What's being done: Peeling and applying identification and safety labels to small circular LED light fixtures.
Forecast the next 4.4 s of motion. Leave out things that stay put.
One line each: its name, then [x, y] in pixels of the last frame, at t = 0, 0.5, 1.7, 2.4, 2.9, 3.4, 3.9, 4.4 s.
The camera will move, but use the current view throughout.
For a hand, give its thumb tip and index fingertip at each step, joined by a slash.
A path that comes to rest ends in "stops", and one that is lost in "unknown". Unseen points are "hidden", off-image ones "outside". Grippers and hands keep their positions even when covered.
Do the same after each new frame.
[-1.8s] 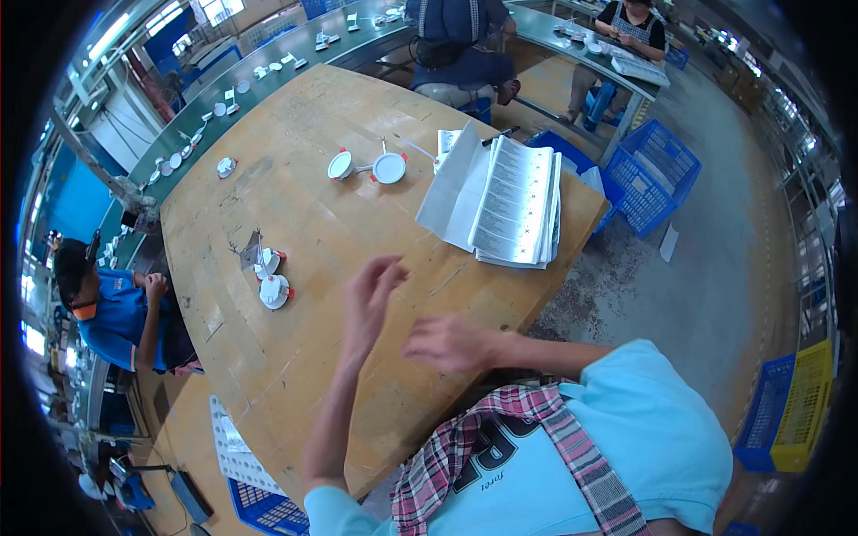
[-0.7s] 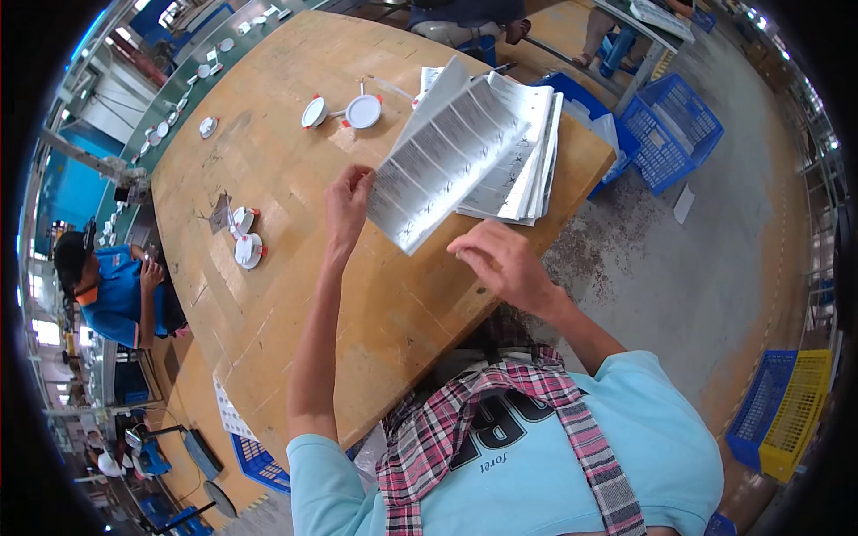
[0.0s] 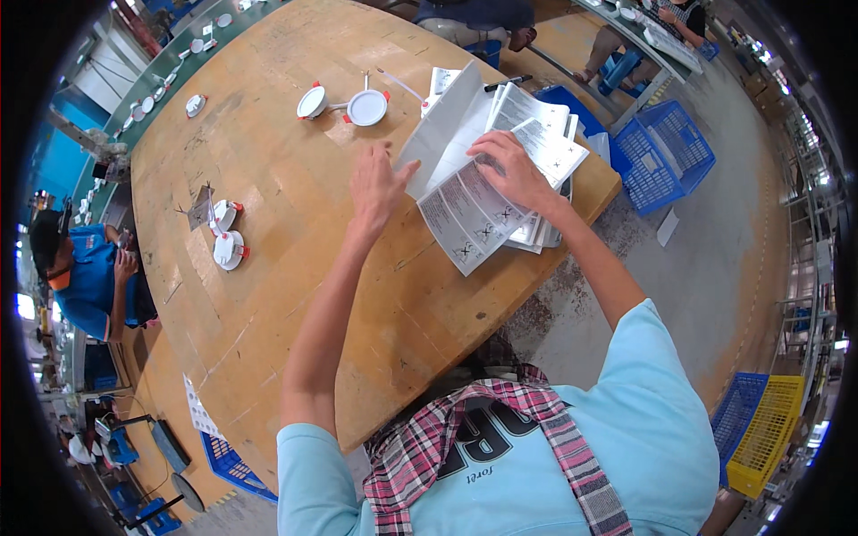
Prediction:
silver printed label sheet: [488, 201] [496, 210] [503, 193] [365, 314] [370, 327] [328, 329] [342, 323] [346, 328]
white empty backing sheet: [442, 134] [397, 174] [407, 177] [405, 189] stops
left hand: [403, 153]/[390, 144] [327, 186]/[330, 182] [331, 189]/[327, 183] [374, 419]/[361, 402] [367, 385]/[343, 351] [314, 354]/[299, 326] [307, 337]/[329, 303] [322, 292]/[318, 259]
right hand: [483, 170]/[474, 153] [495, 142]/[489, 134] [501, 66]/[501, 67] [360, 295]/[350, 289] [355, 293]/[363, 280] [378, 222]/[367, 204] [445, 201]/[443, 178] [454, 107]/[458, 94]

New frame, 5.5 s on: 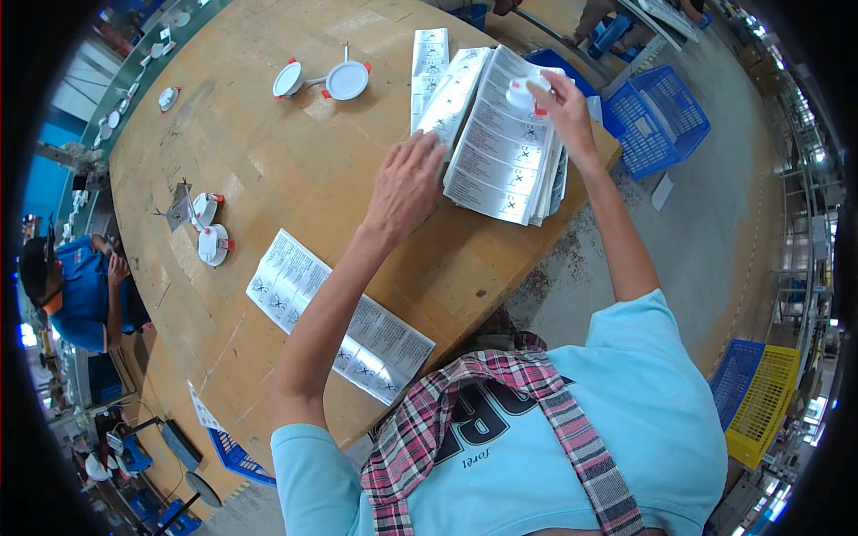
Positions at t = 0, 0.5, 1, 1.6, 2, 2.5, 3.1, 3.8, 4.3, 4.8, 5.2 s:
silver printed label sheet: [341, 318] [341, 318] [341, 318] [341, 318] [341, 318] [341, 318] [333, 308] [364, 286] [361, 295] [354, 289] [355, 286]
white empty backing sheet: [450, 105] [445, 122] [406, 140] stops
round white LED downlight with red clips: [527, 94] [511, 113] stops
round white LED downlight with red clips: [346, 80] [346, 80] [346, 80] [350, 72] [306, 211] [287, 269] [271, 331] [266, 333] [261, 337] stops
silver safety label sticker: hidden hidden hidden hidden hidden hidden [271, 256] [303, 226] [299, 228] [296, 221] [297, 221]
silver safety label sticker: hidden hidden hidden hidden hidden hidden [290, 269] [323, 241] [317, 248] stops
left hand: [426, 177]/[440, 145] [436, 193]/[440, 140] [342, 288]/[322, 259] [297, 252]/[277, 226] [260, 228]/[279, 201] [278, 268]/[275, 246] [250, 314]/[266, 305] [276, 318]/[251, 302] [303, 254]/[270, 246] [273, 252]/[283, 244] [276, 250]/[287, 249]
right hand: [527, 88]/[536, 77] [523, 98]/[532, 76] [385, 73]/[383, 59] [337, 80]/[344, 62] [303, 168]/[286, 207] [302, 242]/[287, 243] [341, 314]/[319, 303] [377, 293]/[354, 281] [375, 296]/[353, 279] [287, 224]/[289, 218] [283, 212]/[278, 198]

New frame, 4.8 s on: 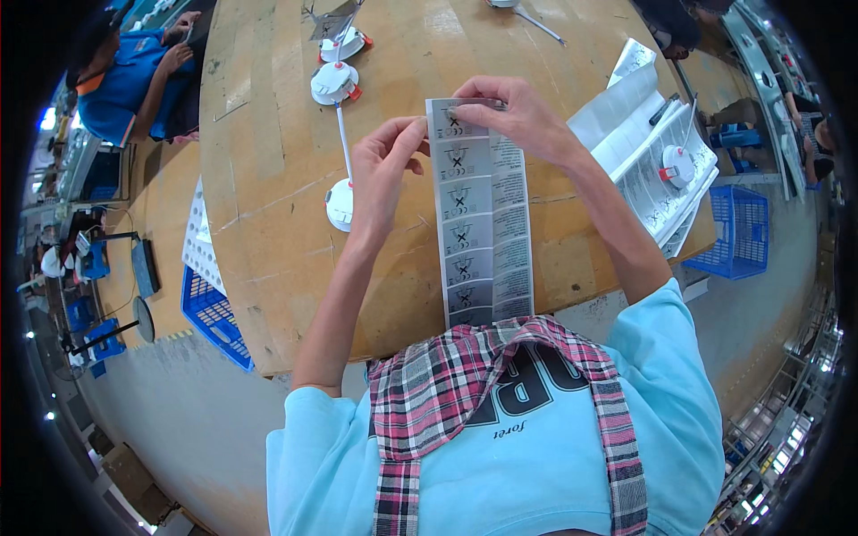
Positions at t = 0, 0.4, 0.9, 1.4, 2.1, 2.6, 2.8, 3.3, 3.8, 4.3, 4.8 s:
silver safety label sticker: [468, 117] [469, 117] [473, 118] [485, 121] [503, 126] [653, 125] [587, 112] [428, 155] [424, 159] [382, 166] [353, 137]
left hand: [428, 130]/[436, 128] [428, 129]/[434, 135] [446, 131]/[445, 135] [453, 136]/[454, 139] [432, 131]/[431, 136] [429, 152]/[410, 137] [474, 152]/[437, 104] [447, 147]/[442, 141] [345, 148]/[360, 122] [364, 161]/[364, 162] [337, 131]/[338, 135]
right hand: [458, 113]/[454, 109] [463, 100]/[463, 84] [466, 131]/[464, 126] [473, 133]/[470, 131] [499, 130]/[489, 130] [668, 120]/[653, 113] [597, 127]/[587, 125] [475, 158]/[486, 124] [441, 150]/[444, 148] [403, 154]/[403, 147] [369, 128]/[372, 124]

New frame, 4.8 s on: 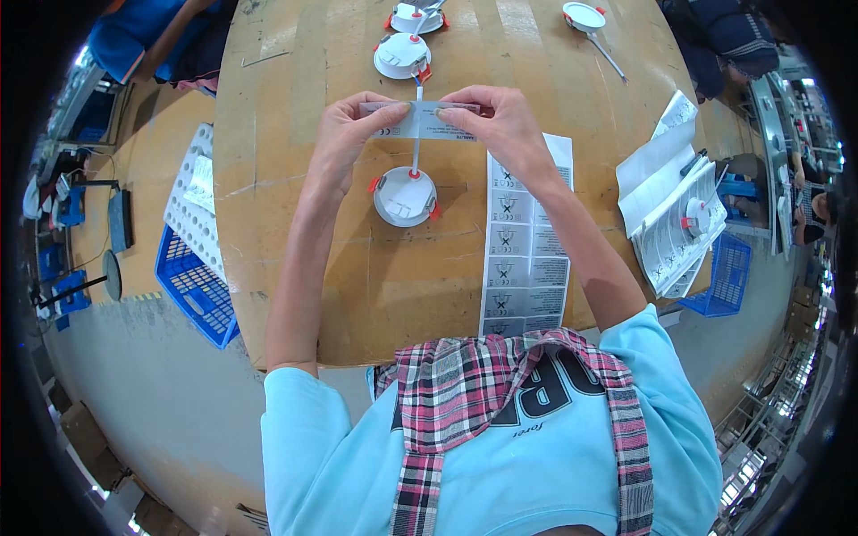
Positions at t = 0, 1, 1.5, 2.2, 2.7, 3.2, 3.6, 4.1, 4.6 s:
round white LED downlight with red clips: [405, 196] [405, 196] [406, 191] [432, 212] [435, 228] [434, 229] [436, 229] [442, 225] [443, 219]
silver safety label sticker: [420, 121] [421, 121] [420, 112] [455, 141] [433, 159] [433, 170] [434, 165] [449, 150] [454, 138]
left hand: [404, 109]/[401, 113] [404, 110]/[402, 113] [398, 103]/[381, 92] [445, 218]/[421, 181] [436, 123]/[465, 88] [455, 153]/[501, 121] [464, 152]/[496, 130] [456, 133]/[454, 139] [445, 126]/[448, 127]
right hand: [445, 117]/[442, 112] [448, 116]/[445, 108] [418, 119]/[428, 106] [443, 119]/[455, 122] [446, 151]/[456, 137] [451, 160]/[461, 145] [458, 162]/[468, 146] [470, 148]/[486, 142] [481, 132]/[480, 129]

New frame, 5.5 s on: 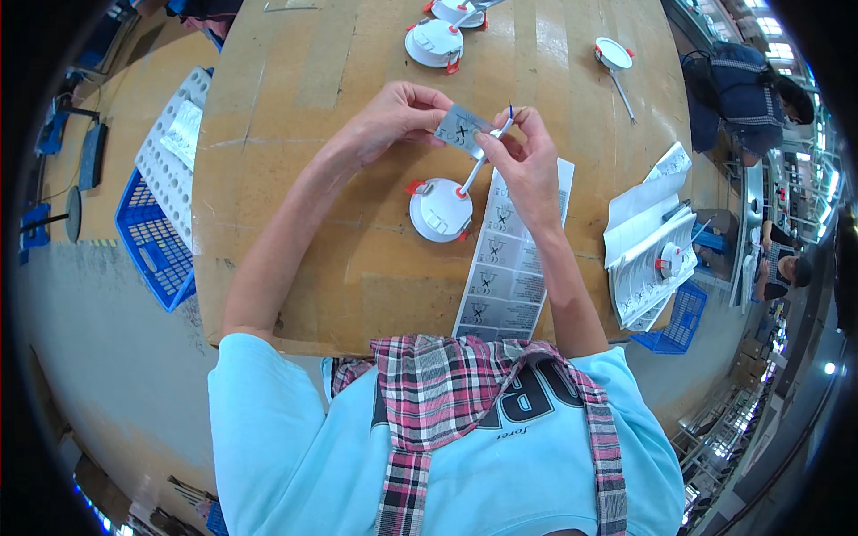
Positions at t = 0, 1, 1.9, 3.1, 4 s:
round white LED downlight with red clips: [440, 209] [443, 207] [443, 211] [415, 141] [369, 64]
round white LED downlight with red clips: [613, 54] [613, 54] [613, 54] [613, 54] [519, 152]
silver safety label sticker: [464, 131] [469, 130] [468, 134] [413, 67] outside
left hand: [452, 114]/[454, 120] [457, 116]/[457, 118] [455, 125]/[455, 128] [409, 166]/[416, 134] [519, 174]/[531, 102]
right hand: [480, 137]/[496, 131] [483, 137]/[495, 115] [482, 139]/[484, 124] [576, 85]/[581, 77] [528, 116]/[515, 135]

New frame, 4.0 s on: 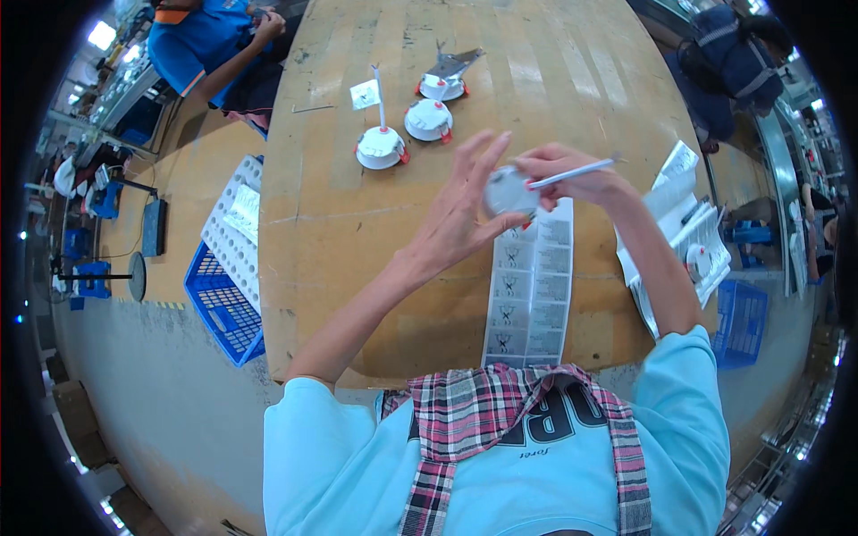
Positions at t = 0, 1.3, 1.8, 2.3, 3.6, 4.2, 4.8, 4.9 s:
round white LED downlight with red clips: [511, 194] [444, 234] [444, 234] [444, 234] [444, 234] [444, 234] [441, 236] [447, 241]
silver safety label sticker: [535, 230] [536, 229] [537, 226] [537, 227] [625, 233] [552, 217] [506, 188] [490, 189]
left hand: [516, 213]/[507, 149] [524, 260]/[505, 206] [515, 197]/[508, 197] [512, 190]/[515, 191] [507, 196]/[505, 179] [537, 219]/[534, 205] [452, 247]/[424, 206] [454, 255]/[423, 213]
right hand: [519, 161]/[515, 181] [543, 238]/[542, 225] [546, 243]/[545, 233] [538, 221]/[540, 208] [647, 217]/[650, 212] [556, 200]/[566, 180] [529, 190]/[528, 188] [510, 192]/[510, 191]

